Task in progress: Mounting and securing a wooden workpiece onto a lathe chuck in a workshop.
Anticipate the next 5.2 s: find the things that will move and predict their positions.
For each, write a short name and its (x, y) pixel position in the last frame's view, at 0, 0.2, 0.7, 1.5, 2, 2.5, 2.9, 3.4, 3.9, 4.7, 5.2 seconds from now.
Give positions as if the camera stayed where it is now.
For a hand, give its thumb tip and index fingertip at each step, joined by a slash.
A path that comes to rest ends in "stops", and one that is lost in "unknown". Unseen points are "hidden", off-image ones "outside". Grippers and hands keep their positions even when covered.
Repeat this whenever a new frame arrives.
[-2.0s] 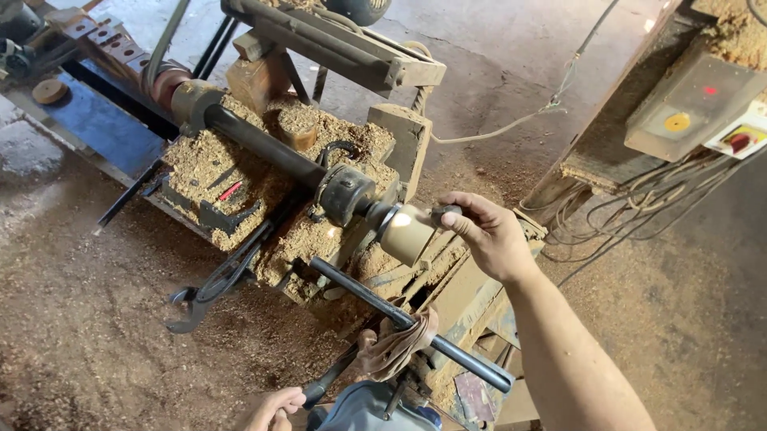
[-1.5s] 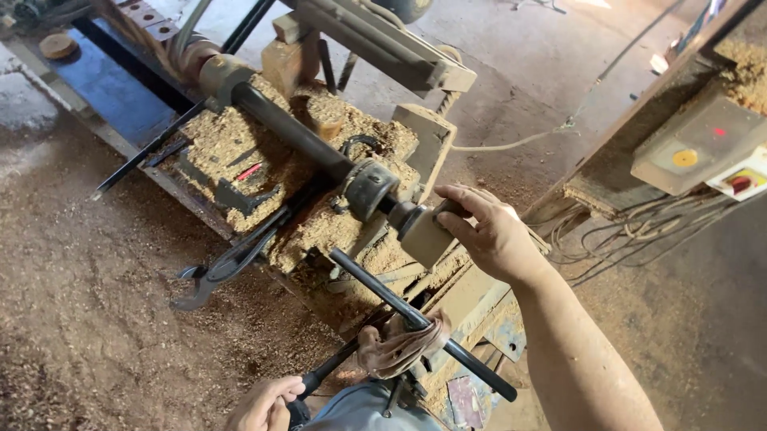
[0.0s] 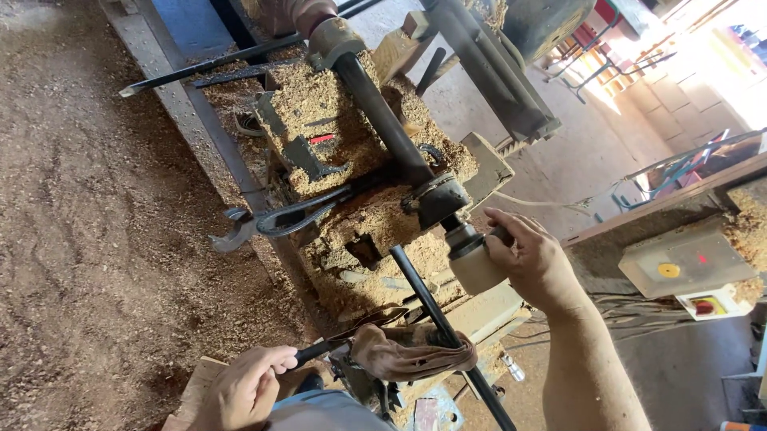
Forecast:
small dark polishing block: (500, 235) (501, 238) (526, 301) (487, 369) stops
brown polishing cloth: (411, 357) (411, 357) (411, 357) (421, 354) (472, 379) (490, 273) (486, 276) (489, 277) (482, 269) (472, 248) (473, 250)
left hand: (265, 366)/(293, 350) (266, 370)/(295, 352) (305, 370)/(330, 355) (440, 391)/(425, 337) (491, 398)/(514, 372) (478, 304)/(484, 295) (463, 303)/(462, 300) (471, 295)/(468, 297) (456, 291)/(482, 271) (453, 276)/(466, 253) (454, 277)/(463, 262)
right hand: (492, 240)/(486, 214) (497, 243)/(496, 217) (540, 307)/(546, 295) (523, 359)/(531, 347) (533, 409)/(499, 386) (532, 226)/(532, 243) (507, 232)/(513, 238) (511, 237)/(515, 243) (505, 227)/(508, 233) (493, 220)/(493, 228) (494, 221)/(492, 223)

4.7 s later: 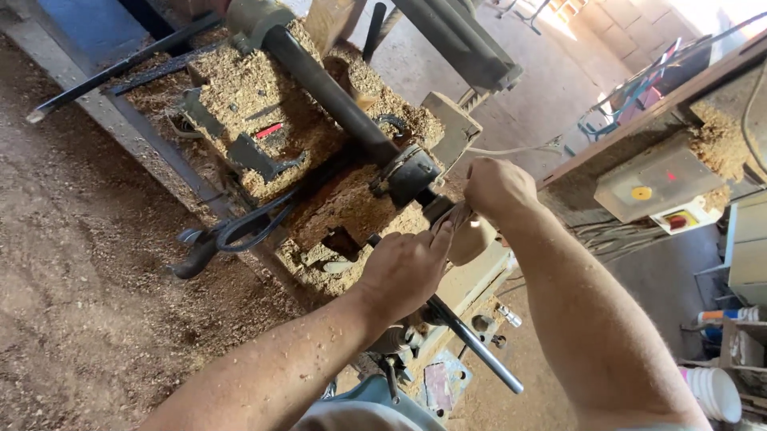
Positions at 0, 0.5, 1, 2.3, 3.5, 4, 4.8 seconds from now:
brown polishing cloth: (453, 219) (455, 221) (470, 246) (479, 247) (450, 218) (450, 220) (467, 235)
left hand: (438, 258)/(448, 231) (439, 259)/(446, 240) (453, 261)/(464, 253) (465, 272)/(463, 272) (439, 254)/(444, 232) (442, 254)/(445, 236) (446, 261)/(457, 252)
right hand: (469, 188)/(471, 196) (470, 190)/(469, 191) (482, 204)/(483, 207) (493, 205)/(491, 209) (463, 186)/(464, 197) (459, 186)/(457, 191) (470, 200)/(473, 200)

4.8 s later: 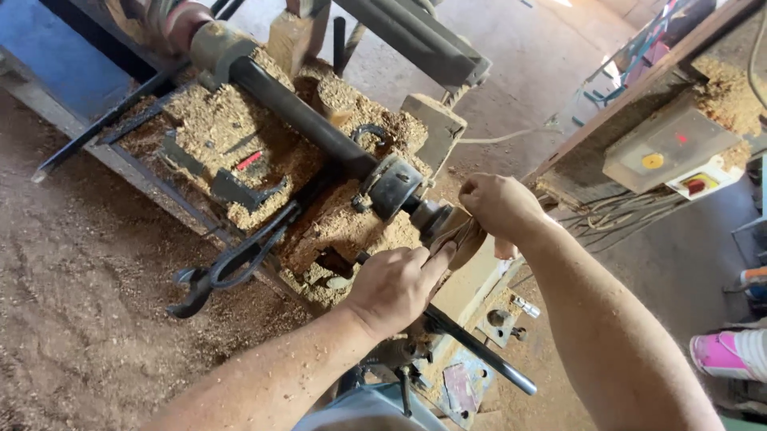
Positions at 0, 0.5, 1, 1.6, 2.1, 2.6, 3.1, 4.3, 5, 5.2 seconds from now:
brown polishing cloth: (460, 237) (450, 227) (464, 242) (467, 243) (466, 238) (442, 223) (470, 241) (487, 244) (473, 238) (469, 235)
left hand: (436, 270)/(446, 259) (435, 269)/(439, 260) (441, 274)/(450, 267) (450, 277)/(458, 275) (448, 273)/(454, 269) (437, 270)/(444, 243) (454, 272)/(469, 251) (453, 280)/(480, 255) (443, 268)/(463, 249) (443, 268)/(459, 245)
right hand: (459, 200)/(463, 199) (451, 194)/(454, 194) (467, 206)/(465, 203) (472, 209)/(469, 210) (460, 198)/(458, 198) (444, 190)/(442, 193) (464, 200)/(460, 194) (496, 189)/(496, 188) (477, 189)/(477, 194) (476, 185)/(474, 190)

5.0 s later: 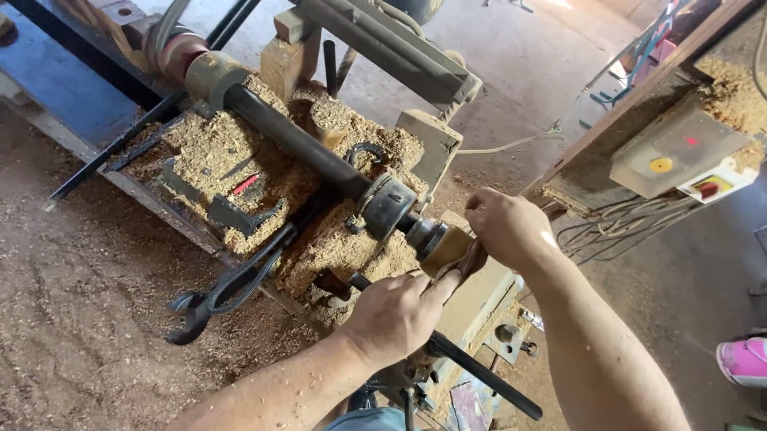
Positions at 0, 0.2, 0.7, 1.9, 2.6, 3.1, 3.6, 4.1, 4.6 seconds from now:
brown polishing cloth: (469, 260) (470, 258) (472, 260) (452, 242) (449, 240) (465, 253) (456, 250) (465, 262) (452, 287)
left hand: (438, 292)/(457, 272) (437, 292)/(453, 268) (428, 294)/(450, 268) (424, 288)/(436, 249) (424, 281)/(429, 262) (429, 288)/(449, 262) (425, 283)/(447, 251) (452, 300)/(463, 292) (457, 307)/(478, 298)
right hand: (472, 209)/(472, 212) (470, 205)/(469, 209) (465, 208)/(462, 218) (446, 200)/(443, 212) (436, 212)/(437, 209) (456, 215)/(457, 212) (452, 217)/(452, 210) (494, 234)/(494, 221) (506, 308)/(506, 313)

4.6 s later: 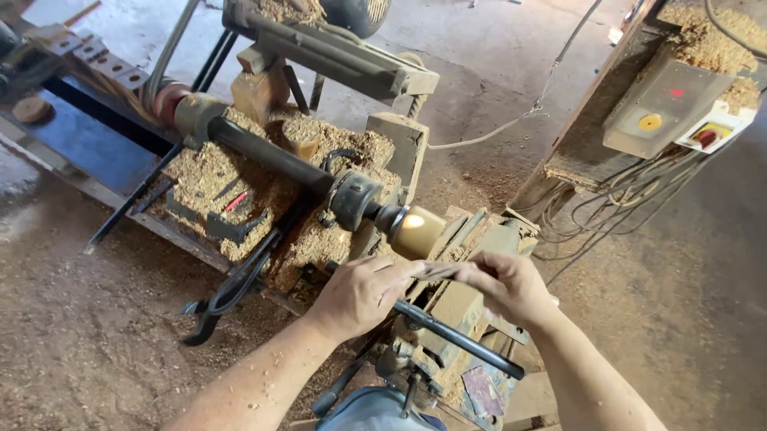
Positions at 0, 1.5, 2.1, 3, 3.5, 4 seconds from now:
brown polishing cloth: (439, 272) (423, 262) (434, 336) (473, 330) (462, 318) (462, 318)
left hand: (410, 275)/(428, 265) (438, 270)/(448, 258) (441, 368)/(452, 345) (378, 396)/(406, 374) unknown
right hand: (461, 272)/(466, 279) (451, 226)/(459, 228) (473, 303)/(469, 315) (437, 399)/(435, 393) unknown

